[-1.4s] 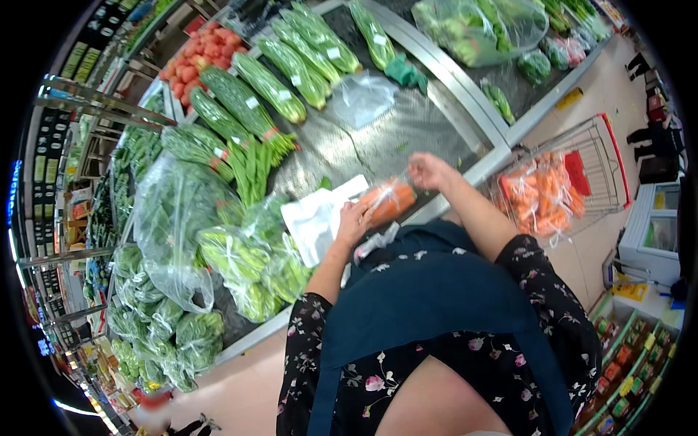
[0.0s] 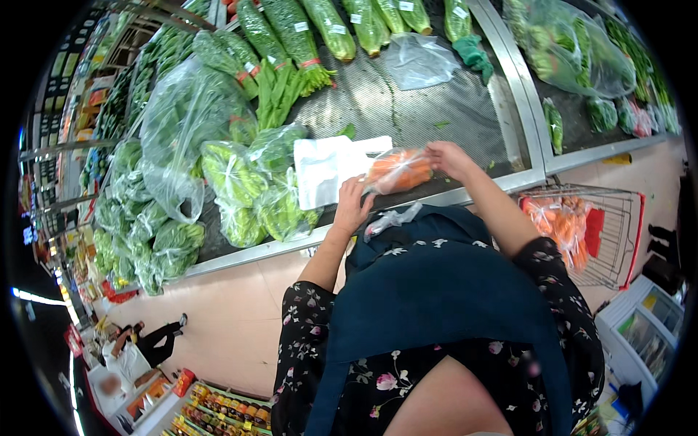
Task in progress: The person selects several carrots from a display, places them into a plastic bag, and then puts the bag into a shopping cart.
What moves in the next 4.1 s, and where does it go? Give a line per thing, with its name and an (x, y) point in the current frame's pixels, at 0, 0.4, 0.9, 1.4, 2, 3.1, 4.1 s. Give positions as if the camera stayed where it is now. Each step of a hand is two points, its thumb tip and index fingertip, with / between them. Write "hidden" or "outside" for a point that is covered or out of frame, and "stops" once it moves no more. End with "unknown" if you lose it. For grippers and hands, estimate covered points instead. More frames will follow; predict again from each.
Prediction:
clear plastic bag of carrots: (398, 171) (435, 178) (537, 270) (540, 253) hidden hidden hidden
stack of white plastic bags: (330, 168) (333, 165) (343, 168) (381, 169) (509, 215) (550, 222) (584, 231)
metal shopping cart with red handle: (578, 232) (578, 232) (578, 232) (576, 224) (570, 216) (587, 236) (593, 285)
left hand: (367, 195)/(364, 180) (303, 176)/(281, 171) (315, 164)/(299, 153) (394, 160)/(384, 140) (505, 193)/(508, 189) (543, 206)/(540, 208) (578, 216)/(575, 220)
right hand: (430, 145)/(427, 153) (436, 200)/(434, 204) (548, 252)/(543, 252) (543, 272)/(543, 275) (514, 258)/(508, 263) (548, 284)/(543, 288) unknown

